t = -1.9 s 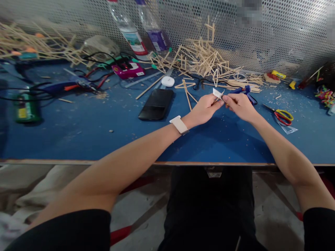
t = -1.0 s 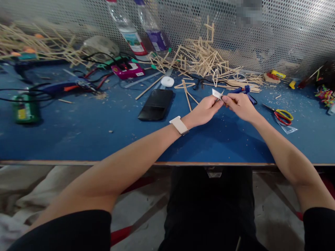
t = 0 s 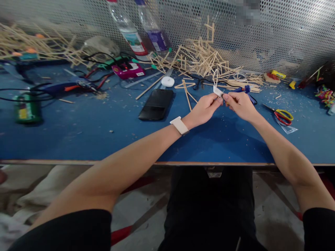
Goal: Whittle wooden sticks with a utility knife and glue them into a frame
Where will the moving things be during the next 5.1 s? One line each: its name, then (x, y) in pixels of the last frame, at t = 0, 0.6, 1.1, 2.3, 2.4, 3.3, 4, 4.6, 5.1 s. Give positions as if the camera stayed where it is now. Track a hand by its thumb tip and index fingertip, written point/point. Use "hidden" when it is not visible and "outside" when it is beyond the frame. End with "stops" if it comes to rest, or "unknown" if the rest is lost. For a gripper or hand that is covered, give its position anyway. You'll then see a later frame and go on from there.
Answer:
left hand: (226, 97)/(219, 107) (223, 99)/(219, 105) (223, 101)/(220, 107) (223, 100)/(218, 107) (223, 98)/(217, 107) (224, 99)/(216, 108) (220, 105)/(212, 110) (223, 102)/(215, 110) (226, 99)/(217, 107)

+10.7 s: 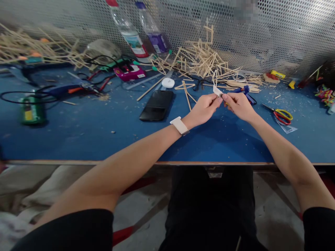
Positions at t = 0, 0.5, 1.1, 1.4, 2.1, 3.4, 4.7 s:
yellow utility knife: (222, 96) (220, 98) (221, 97) (222, 96) (222, 96) (228, 88) (234, 92)
short wooden stick: (220, 96) (219, 94) (220, 94) (220, 96) (220, 96) (207, 85) (220, 96)
left hand: (225, 98)/(216, 108) (219, 100)/(214, 106) (227, 99)/(219, 106) (225, 98)/(218, 105) (226, 95)/(216, 106) (208, 88)/(210, 93) (225, 100)/(221, 102)
right hand: (221, 94)/(225, 107) (218, 95)/(225, 109) (220, 94)/(225, 108) (221, 92)/(225, 107) (221, 91)/(227, 105) (231, 105)/(228, 89) (216, 93)/(222, 95)

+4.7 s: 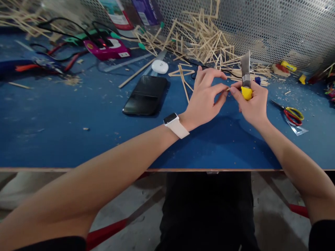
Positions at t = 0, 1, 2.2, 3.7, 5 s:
yellow utility knife: (246, 85) (245, 92) (236, 85) (233, 93) (230, 92)
short wooden stick: (228, 89) (218, 85) (224, 77) (225, 88) (229, 88)
left hand: (233, 94)/(229, 97) (225, 72)/(221, 86) (231, 78)/(229, 89) (229, 89)/(224, 98) (230, 94)/(221, 106)
right hand: (225, 85)/(229, 88) (232, 87)/(226, 94) (235, 87)/(232, 95) (229, 82)/(228, 102) (230, 86)/(229, 108)

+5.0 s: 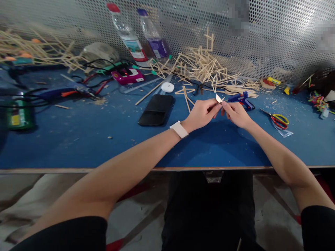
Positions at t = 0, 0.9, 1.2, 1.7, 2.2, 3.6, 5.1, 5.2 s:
left hand: (222, 105)/(216, 115) (222, 105)/(218, 115) (222, 107)/(218, 115) (221, 105)/(219, 114) (222, 106)/(218, 115) (221, 107)/(219, 115) (222, 106)/(221, 111) (223, 106)/(221, 111)

